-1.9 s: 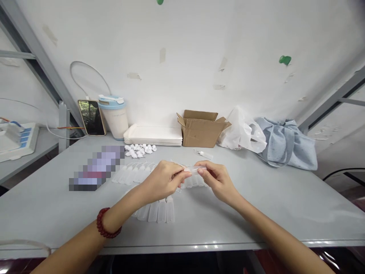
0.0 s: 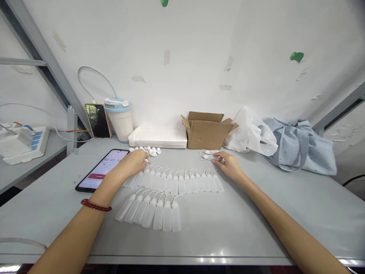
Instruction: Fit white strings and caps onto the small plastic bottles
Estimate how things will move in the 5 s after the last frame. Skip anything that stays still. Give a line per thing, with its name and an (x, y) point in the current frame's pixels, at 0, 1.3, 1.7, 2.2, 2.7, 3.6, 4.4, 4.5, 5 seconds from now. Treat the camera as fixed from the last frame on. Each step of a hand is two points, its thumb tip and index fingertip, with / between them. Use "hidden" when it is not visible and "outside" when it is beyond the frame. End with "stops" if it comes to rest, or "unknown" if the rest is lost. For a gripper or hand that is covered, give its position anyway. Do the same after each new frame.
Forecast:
small translucent plastic bottle: (218, 183) (219, 182) (215, 164) (195, 181) (195, 174) (195, 177) stops
small white bottle cap: hidden (160, 157) (175, 162) (188, 168) (186, 169) (187, 171) (187, 173) stops
left hand: (144, 160)/(144, 166) (163, 159)/(161, 158) (179, 163)/(176, 164) (191, 172)/(193, 170) (188, 169)/(187, 167) (190, 173)/(190, 170) (189, 176)/(192, 175) (189, 172)/(191, 176) (190, 179)/(191, 177)
right hand: (214, 160)/(213, 157) (220, 181)/(230, 188) (218, 171)/(220, 172) (197, 191)/(192, 191) (198, 177)/(196, 174) (199, 173)/(196, 174) (200, 175)/(198, 175) stops

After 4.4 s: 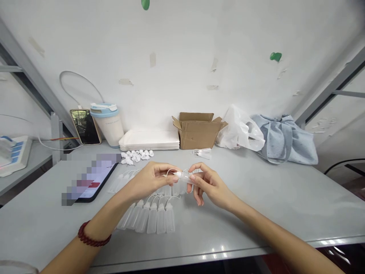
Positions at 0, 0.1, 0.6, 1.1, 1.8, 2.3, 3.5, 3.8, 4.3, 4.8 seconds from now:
left hand: (180, 176)/(184, 175) (180, 173)/(183, 177) (181, 179)/(183, 178) (182, 178)/(183, 182) (181, 171)/(176, 184) (183, 173)/(178, 187) (183, 177)/(183, 185) (183, 178)/(186, 179) (184, 175)/(183, 182) (185, 181)/(182, 189)
right hand: (191, 175)/(190, 175) (191, 175)/(190, 174) (191, 174)/(191, 174) (191, 175)/(191, 175) (190, 180)/(188, 172) (195, 179)/(188, 172) (195, 175)/(192, 179) (196, 170)/(195, 181) (195, 172)/(190, 170) (196, 170)/(192, 177)

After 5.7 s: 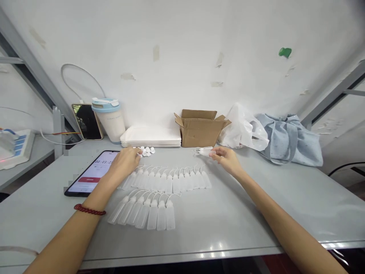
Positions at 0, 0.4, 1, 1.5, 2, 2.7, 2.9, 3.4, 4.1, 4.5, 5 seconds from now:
small translucent plastic bottle: (206, 180) (206, 180) (206, 180) (207, 180) (207, 181) (198, 165) (190, 176) (187, 179) (189, 177) stops
small white bottle cap: hidden hidden (142, 152) (162, 157) (167, 166) (173, 167) (175, 170) (179, 175) stops
left hand: (139, 155)/(141, 154) (142, 157)/(146, 157) (146, 154)/(144, 158) (168, 159)/(161, 160) (174, 170)/(169, 168) (178, 172)/(175, 168) (179, 174)/(177, 170) (182, 178)/(180, 180) (183, 174)/(183, 176) (184, 178)/(184, 179) (184, 177)/(184, 180)
right hand: (209, 153)/(210, 153) (206, 158)/(205, 156) (213, 150)/(213, 152) (206, 175)/(217, 182) (206, 178)/(218, 186) (198, 166)/(201, 170) (190, 181)/(189, 181) (189, 181)/(187, 188) (192, 171)/(190, 175) stops

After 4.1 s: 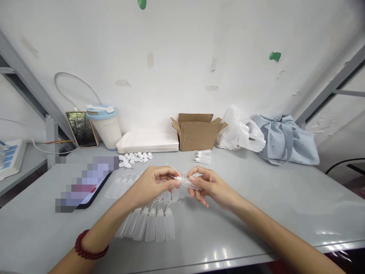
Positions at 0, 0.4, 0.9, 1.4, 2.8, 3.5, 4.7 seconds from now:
left hand: (182, 180)/(182, 182) (182, 184)/(183, 184) (182, 183)/(182, 186) (183, 182)/(182, 187) (184, 185)/(180, 193) (185, 187)/(177, 202) (184, 183)/(176, 194)
right hand: (190, 177)/(189, 181) (189, 177)/(189, 182) (190, 177)/(190, 182) (190, 176)/(190, 180) (190, 181)/(190, 187) (191, 187)/(187, 180) (189, 179)/(187, 181)

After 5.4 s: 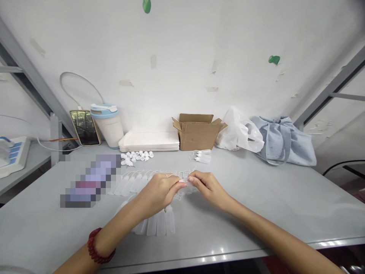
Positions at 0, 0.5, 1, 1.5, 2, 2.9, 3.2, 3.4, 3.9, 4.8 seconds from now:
small translucent plastic bottle: (188, 181) (188, 177) (194, 165) (201, 164) stops
small translucent plastic bottle: hidden hidden (199, 183) (199, 183) (199, 183) (199, 182) (199, 182) (199, 182) (199, 182) (197, 167)
small white bottle cap: (182, 180) (182, 177) (189, 165) (195, 163) (194, 163) (194, 163) (194, 163) (194, 163) (194, 163) hidden
left hand: (183, 182)/(175, 195) (182, 179)/(177, 186) (152, 161)/(153, 156) (151, 166)/(150, 159) (151, 165)/(150, 156) (145, 166)/(154, 162) (151, 164)/(154, 162) (153, 164)/(155, 163) (152, 164)/(156, 159) (160, 161)/(161, 160)
right hand: (189, 177)/(191, 188) (191, 173)/(189, 183) (198, 163)/(197, 170) (200, 165)/(199, 162) (201, 167)/(200, 164) (201, 175)/(208, 181) (202, 179)/(212, 181) (201, 180)/(212, 184) (200, 180)/(211, 186) (198, 173)/(204, 179)

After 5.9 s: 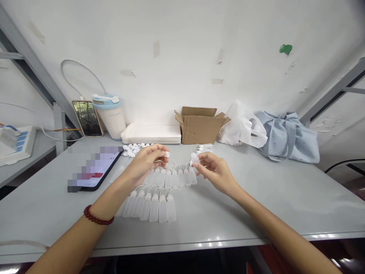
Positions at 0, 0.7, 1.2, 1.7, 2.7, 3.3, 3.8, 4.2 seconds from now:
small translucent plastic bottle: (195, 160) (192, 164) (192, 164) (187, 169) (187, 169) (187, 171) stops
small white bottle cap: (167, 154) (168, 167) (169, 166) (180, 165) (181, 166) (181, 167) (162, 171) (158, 167)
left hand: (167, 152)/(168, 154) (167, 166)/(172, 168) (171, 167)/(173, 171) (181, 162)/(182, 166) (183, 164)/(184, 167) (186, 167)/(184, 170) (170, 164)/(174, 156) (164, 164)/(165, 152)
right hand: (195, 165)/(196, 164) (192, 169)/(192, 167) (191, 169)/(192, 167) (188, 175)/(188, 173) (189, 175)/(185, 163) (188, 177)/(185, 168) (187, 177)/(183, 170) (187, 176)/(182, 170)

